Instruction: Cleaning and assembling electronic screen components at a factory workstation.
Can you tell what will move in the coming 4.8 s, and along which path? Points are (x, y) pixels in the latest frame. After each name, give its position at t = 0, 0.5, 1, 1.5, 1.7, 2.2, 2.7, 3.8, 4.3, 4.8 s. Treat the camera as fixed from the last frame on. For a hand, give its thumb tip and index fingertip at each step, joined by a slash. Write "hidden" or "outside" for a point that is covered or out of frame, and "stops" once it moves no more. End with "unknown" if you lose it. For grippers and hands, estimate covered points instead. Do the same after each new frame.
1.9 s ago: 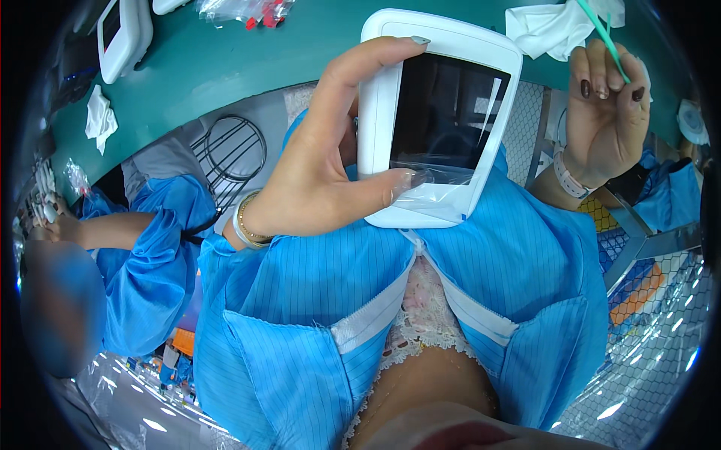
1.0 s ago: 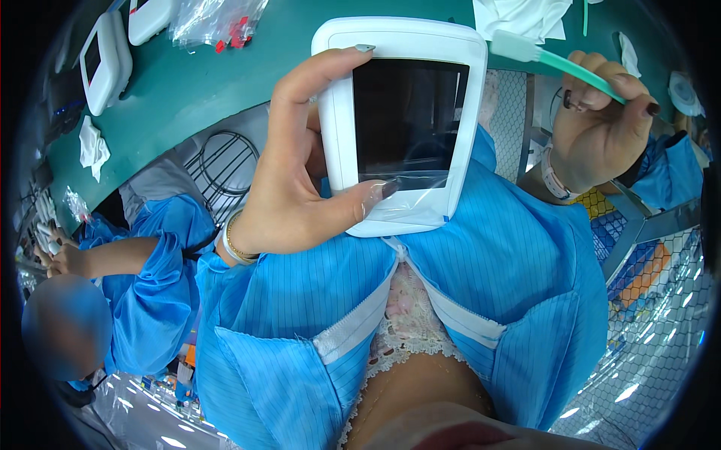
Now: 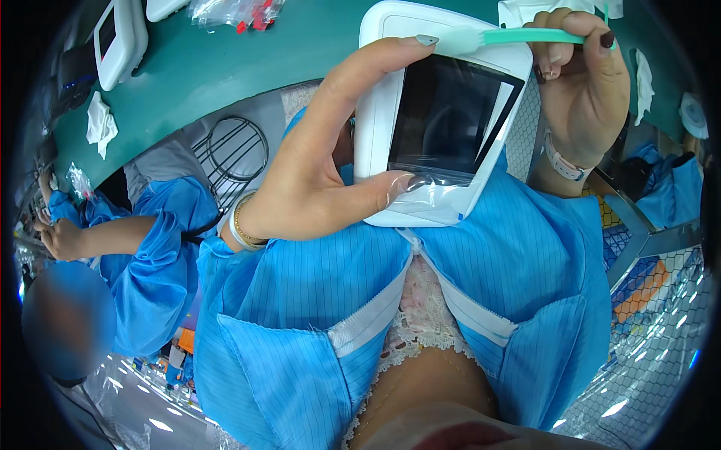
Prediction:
white handheld device with screen: (437, 115) (436, 117) (436, 117) (430, 120) (432, 118) (429, 118) (433, 120) (371, 44) outside outside
green cleaning swab with white tip: (518, 36) (509, 78) (517, 63) (573, 51) (533, 96) (556, 40) (525, 101) (606, 26) (610, 33) (610, 33)
black-bordered screen glass with film: (453, 119) (455, 127) (454, 127) (442, 120) (444, 119) (441, 118) (447, 123) (422, 5) outside outside
left hand: (397, 188)/(401, 37) (397, 187)/(408, 48) (396, 187)/(411, 48) (404, 188)/(378, 35) (404, 188)/(379, 35) (403, 187)/(377, 34) (414, 194)/(392, 39) (413, 38)/outside outside outside
right hand: (605, 55)/(572, 25) (604, 79)/(553, 58) (610, 89)/(560, 58) (650, 114)/(631, 60) (639, 120)/(593, 85) (626, 73)/(594, 38) (617, 117)/(575, 93) (601, 58)/(621, 46) (659, 198)/(655, 205) (672, 144)/(678, 145)

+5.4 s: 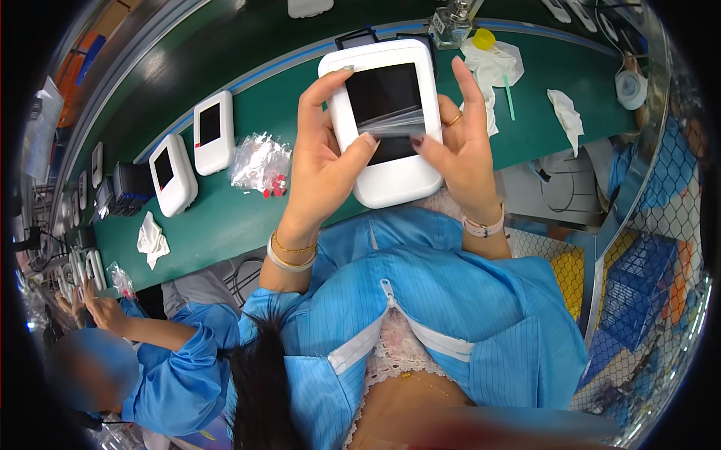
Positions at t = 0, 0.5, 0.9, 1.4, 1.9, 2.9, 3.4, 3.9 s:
white handheld device with screen: (383, 121) (410, 134) (413, 132) (392, 137) (411, 104) (183, 64) stops
white handheld device with screen: (213, 132) (213, 132) (213, 132) (213, 132) (213, 132) (213, 132) (210, 115) (354, 124)
black-bordered screen glass with film: (386, 111) (414, 131) (416, 133) (397, 140) (423, 121) hidden hidden hidden
clear protective film with red tab: (208, 125) (208, 125) (208, 125) (208, 125) (208, 125) (208, 125) (202, 106) (348, 123)
left hand: (373, 141)/(344, 73) (396, 142)/(389, 95) (389, 138)/(385, 89) (384, 111)/(357, 61) (405, 151)/(382, 124) (211, 73)/(191, 65) (223, 109)/(188, 73) (286, 139)/(283, 105)
right hand: (416, 144)/(451, 63) (448, 80)/(449, 60) (446, 91)/(447, 63) (426, 102)/(450, 69) (409, 97)/(451, 63) (469, 80)/(456, 67) (364, 167)/(350, 138) (379, 166)/(368, 115)

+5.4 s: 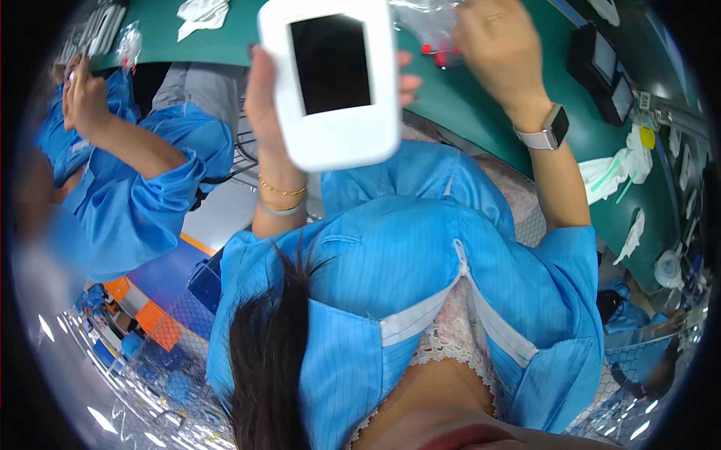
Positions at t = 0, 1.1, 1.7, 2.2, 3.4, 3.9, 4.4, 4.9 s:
white handheld device with screen: (332, 79) (529, 97) (536, 106) (531, 100) (507, 76) (501, 82) (495, 90) (526, 113)
green cleaning swab with white tip: (605, 177) (605, 177) (616, 151) (629, 172) hidden (632, 185) stops
large white wiping cloth: (600, 178) (600, 178) (588, 166) (580, 155) (640, 149) (666, 164) (575, 141) (567, 161)
left hand: (241, 50)/(372, 28) (506, 17)/(556, 70) (524, 33)/(561, 78) (522, 31)/(554, 73) outside/(537, 44) unknown
right hand: (468, 29)/(466, 14) (617, 185)/(615, 191) (607, 168)/(611, 157) (634, 184)/(638, 182) (668, 133)/(670, 122) (691, 170)/(695, 159) (611, 143)/(621, 128) (572, 181)/(583, 159)

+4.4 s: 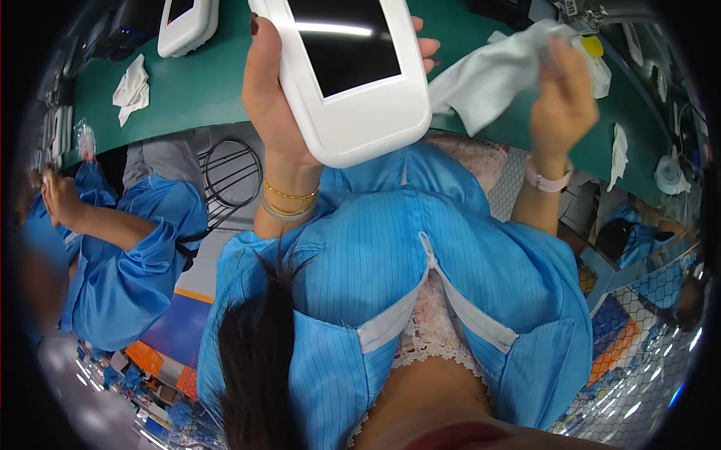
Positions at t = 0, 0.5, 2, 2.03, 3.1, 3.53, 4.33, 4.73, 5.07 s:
white handheld device with screen: (351, 62) (390, 68) (409, 84) (411, 83) (405, 91) (405, 87) (398, 83) (397, 80) (403, 51)
large white wiping cloth: (496, 77) (495, 101) (441, 148) (439, 146) (423, 165) (452, 201) (380, 215) (428, 190) (552, 115)
left hand: (239, 26)/outside (278, 15)/(420, 3) (267, 12)/outside (254, 24)/outside (254, 50)/outside (255, 13)/outside (253, 39)/outside (289, 15)/outside (273, 21)/(451, 5)
right hand: (540, 64)/(542, 41) (508, 120)/(507, 91) (424, 176)/(412, 148) (423, 172)/(411, 144) (417, 181)/(406, 171) (432, 215)/(440, 207) (383, 244)/(369, 227) (420, 215)/(428, 205) (589, 121)/(592, 106)

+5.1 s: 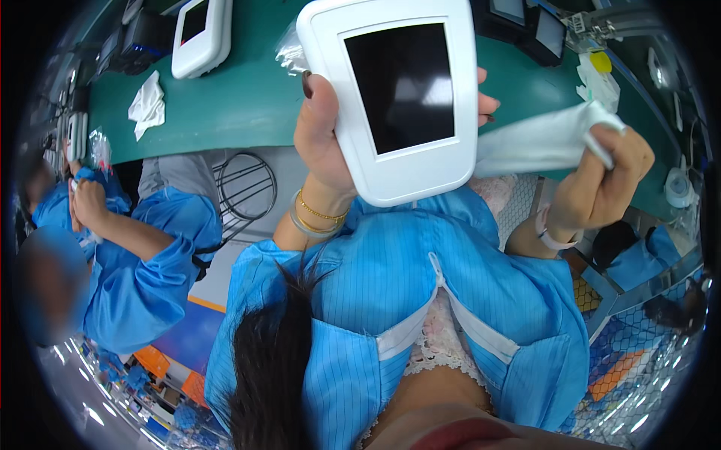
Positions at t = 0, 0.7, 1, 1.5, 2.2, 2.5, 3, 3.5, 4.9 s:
white handheld device with screen: (394, 99) (432, 112) (434, 112) (442, 115) (448, 118) stops
large white wiping cloth: (546, 138) (538, 110) stops
black-bordered screen glass with film: (549, 32) (549, 32) (549, 32) (547, 26) (547, 96) (470, 150) (429, 173) (409, 202) (455, 106)
left hand: (272, 80)/(441, 40) (410, 80)/(430, 77) (423, 103)/(406, 67) (436, 129)/(411, 74) (474, 102)/(484, 60) (445, 123)/(451, 110) (381, 131)/(398, 132) (389, 152)/(393, 169) (392, 151)/(396, 113)
right hand: (582, 142)/(584, 129) (537, 49)/(549, 31) (541, 52)/(549, 28) (535, 46)/(539, 2) (514, 131)/(553, 30) (492, 121)/(496, 88) (457, 133)/(448, 133) (439, 180)/(438, 130) (489, 75)/(489, 79)

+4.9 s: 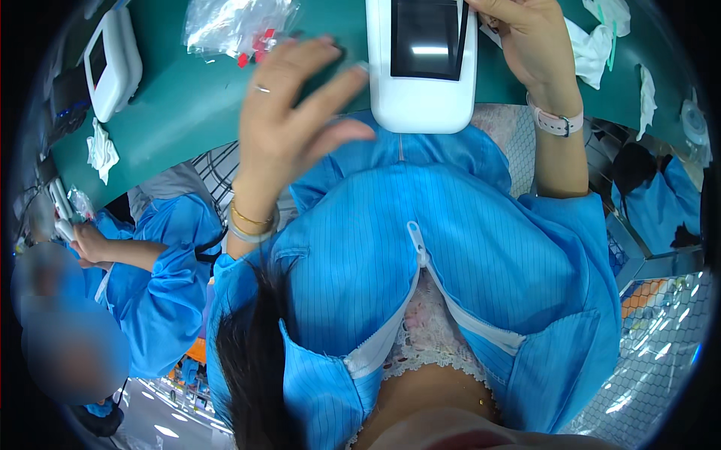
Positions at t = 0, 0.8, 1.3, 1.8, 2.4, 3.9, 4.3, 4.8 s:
white handheld device with screen: (422, 51) (423, 57) (423, 72) (424, 88) (418, 89) (403, 155) (417, 178) (415, 178)
green cleaning swab with white tip: (613, 47) (613, 47) (613, 47) (613, 47) (613, 47) hidden hidden (636, 26)
black-bordered screen glass with film: (428, 36) (429, 44) (427, 57) (438, 74) (425, 65) (409, 149) (423, 176) (419, 175)
left hand: (355, 111)/(346, 62) (394, 131)/(424, 84) (405, 124)/(338, 1) (426, 137)/outside (410, 144)/outside (393, 211)/(348, 76) (397, 230)/(374, 111) (397, 229)/(374, 109)
right hand: outside (465, 3)/(467, 2) outside (496, 10)/outside (465, 163)/(470, 168) (613, 29)/(617, 41) (600, 15)/(605, 27) (625, 24)/(630, 23)

